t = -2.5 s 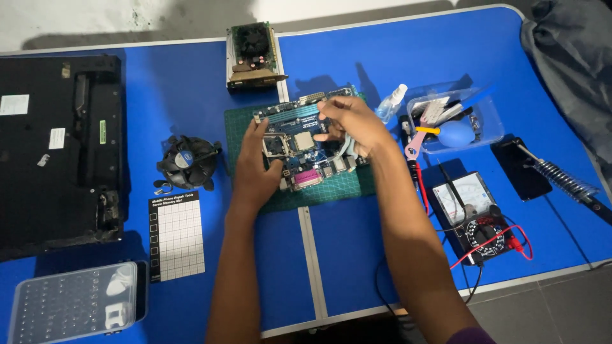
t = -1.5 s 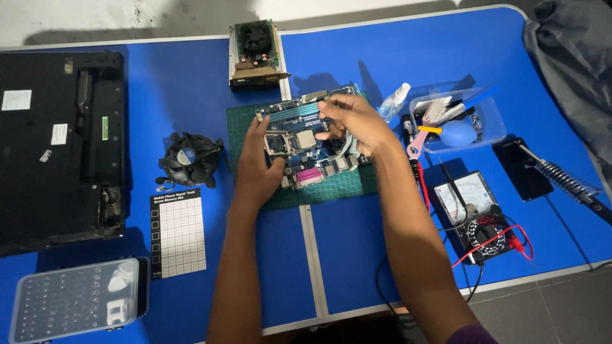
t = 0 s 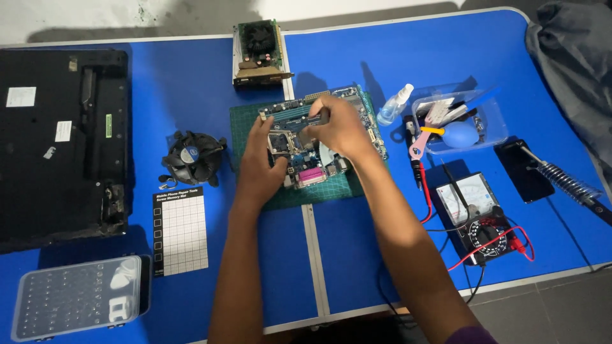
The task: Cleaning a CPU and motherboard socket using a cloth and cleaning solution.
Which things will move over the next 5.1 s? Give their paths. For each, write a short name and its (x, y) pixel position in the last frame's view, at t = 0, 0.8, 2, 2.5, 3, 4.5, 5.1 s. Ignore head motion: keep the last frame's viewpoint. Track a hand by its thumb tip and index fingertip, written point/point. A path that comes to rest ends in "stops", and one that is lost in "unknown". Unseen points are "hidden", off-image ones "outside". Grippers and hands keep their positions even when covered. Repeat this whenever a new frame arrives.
square silver CPU chip: (307, 137) (300, 137) (291, 138) (288, 132) (285, 130) (282, 130) (277, 131)
small clear spray bottle with white nozzle: (395, 104) (395, 104) (395, 103) (389, 90) (330, 119) (308, 129) (303, 130)
left hand: (280, 159)/(273, 115) (305, 157)/(289, 125) (290, 141)/(292, 133) (284, 136)/(285, 122) (287, 141)/(277, 117) (289, 146)/(269, 119) (280, 141)/(269, 118)
right hand: (306, 135)/(311, 121) (307, 133)/(307, 122) (388, 103)/(400, 95) (384, 84)/(396, 80) (319, 106)/(311, 104) (308, 140)/(285, 108) (305, 143)/(278, 107)

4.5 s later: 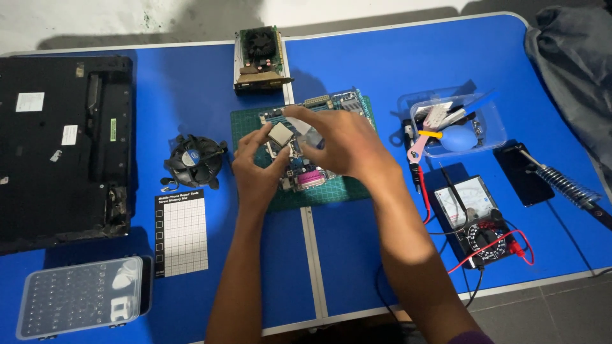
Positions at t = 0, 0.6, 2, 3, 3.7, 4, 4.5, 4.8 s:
square silver CPU chip: (280, 134) (275, 135) (293, 123) (294, 124) (288, 128) (290, 130) (302, 128) (304, 135)
small clear spray bottle with white nozzle: (306, 133) (301, 133) (318, 128) (316, 120) (338, 109) (327, 129) (328, 112) (381, 91)
left hand: (287, 149)/(268, 123) (279, 144)/(268, 122) (269, 134)/(264, 118) (263, 134)/(264, 120) (293, 144)/(277, 118) (300, 141)/(286, 118) (290, 135)/(297, 120) (310, 145)/(299, 125)
right hand: (305, 143)/(283, 113) (302, 146)/(277, 112) (314, 136)/(296, 109) (315, 136)/(293, 99) (330, 131)/(315, 91) (321, 149)/(300, 114) (315, 137)/(302, 94) (364, 107)/(381, 82)

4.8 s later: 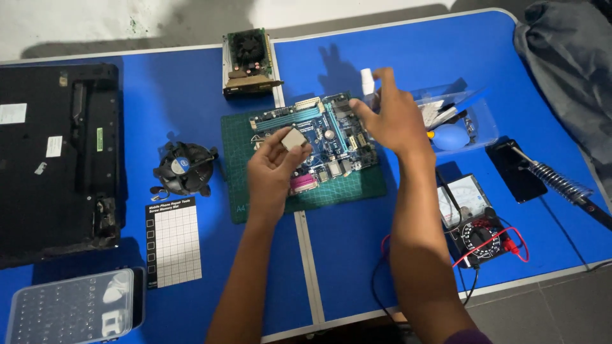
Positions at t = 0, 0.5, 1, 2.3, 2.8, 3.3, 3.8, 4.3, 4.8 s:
small clear spray bottle with white nozzle: (370, 94) (378, 108) (387, 108) stops
small grey cleaning cloth: hidden hidden hidden (290, 140) (294, 135) (290, 137) (287, 139) (291, 144) (284, 153)
left hand: (300, 150)/(289, 130) (300, 151)/(287, 129) (294, 152)/(284, 127) (289, 161)/(278, 125) (283, 158)/(282, 131) (278, 159)/(271, 126) (283, 162)/(267, 131) (304, 168)/(282, 138) (288, 162)/(272, 140)
right hand: (353, 110)/(370, 84) (364, 104)/(383, 100) (380, 88)/(405, 85) (296, 148)/(287, 120) (292, 133)/(292, 130) (287, 144)/(291, 137) (282, 138)/(282, 134) (292, 161)/(287, 138) (295, 151)/(291, 142)

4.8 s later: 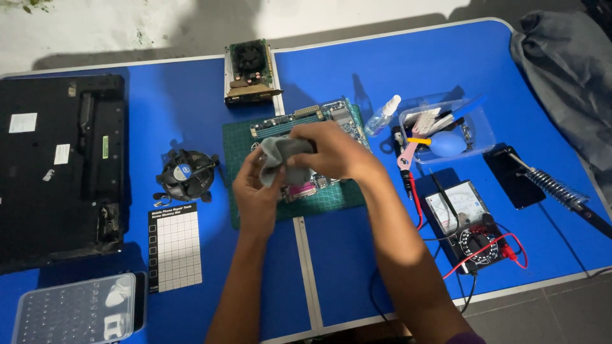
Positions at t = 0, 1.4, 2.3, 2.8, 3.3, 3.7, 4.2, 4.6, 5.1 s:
square silver CPU chip: hidden (276, 154) (270, 157) hidden hidden hidden hidden hidden (256, 150)
small grey cleaning cloth: (282, 160) (284, 143) (285, 150) (269, 149) (277, 142) (267, 149) (275, 145) (268, 152) (290, 131)
left hand: (286, 168)/(270, 147) (280, 165)/(269, 141) (287, 168)/(278, 149) (278, 166)/(273, 153) (267, 163)/(269, 146) (265, 164)/(268, 149) (270, 164)/(275, 154) (262, 164)/(268, 154) (249, 160)/(250, 145)
right hand: (292, 158)/(289, 149) (288, 142)/(275, 130) (283, 146)/(278, 146) (265, 158)/(275, 157) (266, 142)/(280, 155) (255, 158)/(271, 162) (260, 141)/(277, 160) (257, 161)/(271, 164) (284, 118)/(280, 140)

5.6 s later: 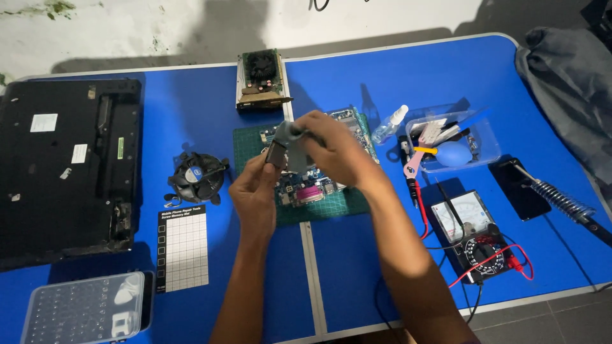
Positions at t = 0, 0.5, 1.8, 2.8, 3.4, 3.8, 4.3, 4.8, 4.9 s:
square silver CPU chip: (276, 154) (278, 158) (282, 157) (287, 162) (282, 159) (280, 158) (271, 165) (268, 158) (273, 157)
small grey cleaning cloth: (295, 144) (281, 154) (304, 151) (295, 159) (295, 158) (292, 159) (280, 160) (281, 160) (288, 164)
left hand: (269, 165)/(271, 150) (276, 163)/(282, 156) (277, 166)/(274, 150) (283, 167)/(277, 156) (285, 167)/(274, 151) (283, 167)/(274, 153) (269, 177)/(260, 165) (268, 162)/(263, 164) (271, 164)/(267, 162)
right hand: (305, 138)/(286, 129) (286, 155)/(282, 149) (314, 147)/(305, 147) (297, 162)/(293, 162) (298, 155)/(293, 155) (294, 154)/(291, 158) (284, 166)/(282, 161) (283, 162)/(278, 159) (289, 151)/(286, 157)

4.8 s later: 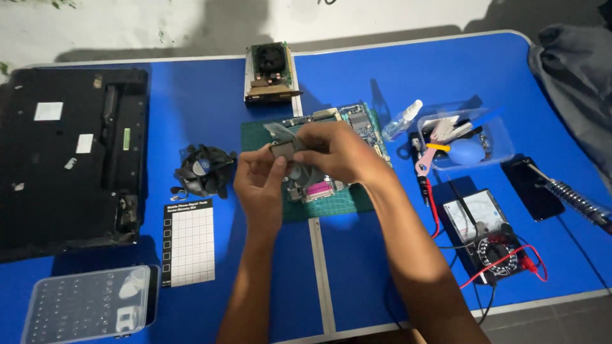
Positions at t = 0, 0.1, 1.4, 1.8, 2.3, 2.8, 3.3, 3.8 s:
square silver CPU chip: (282, 151) (286, 150) (319, 115) (320, 116) (312, 135) (315, 141) stops
small grey cleaning cloth: (295, 153) (302, 157) (337, 128) (336, 125) (325, 135) (327, 145) stops
left hand: (282, 155)/(276, 157) (284, 157)/(281, 155) (314, 122)/(307, 112) (319, 124)/(314, 111) (314, 143)/(307, 127) (310, 144)/(307, 129) (312, 146)/(308, 130) (315, 149)/(315, 134)
right hand: (296, 155)/(291, 152) (303, 144)/(299, 151) (328, 121)/(329, 135) (332, 110)/(330, 129) (320, 123)/(320, 142) (325, 146)/(319, 143) (336, 154)/(321, 143) (330, 151)/(327, 142)

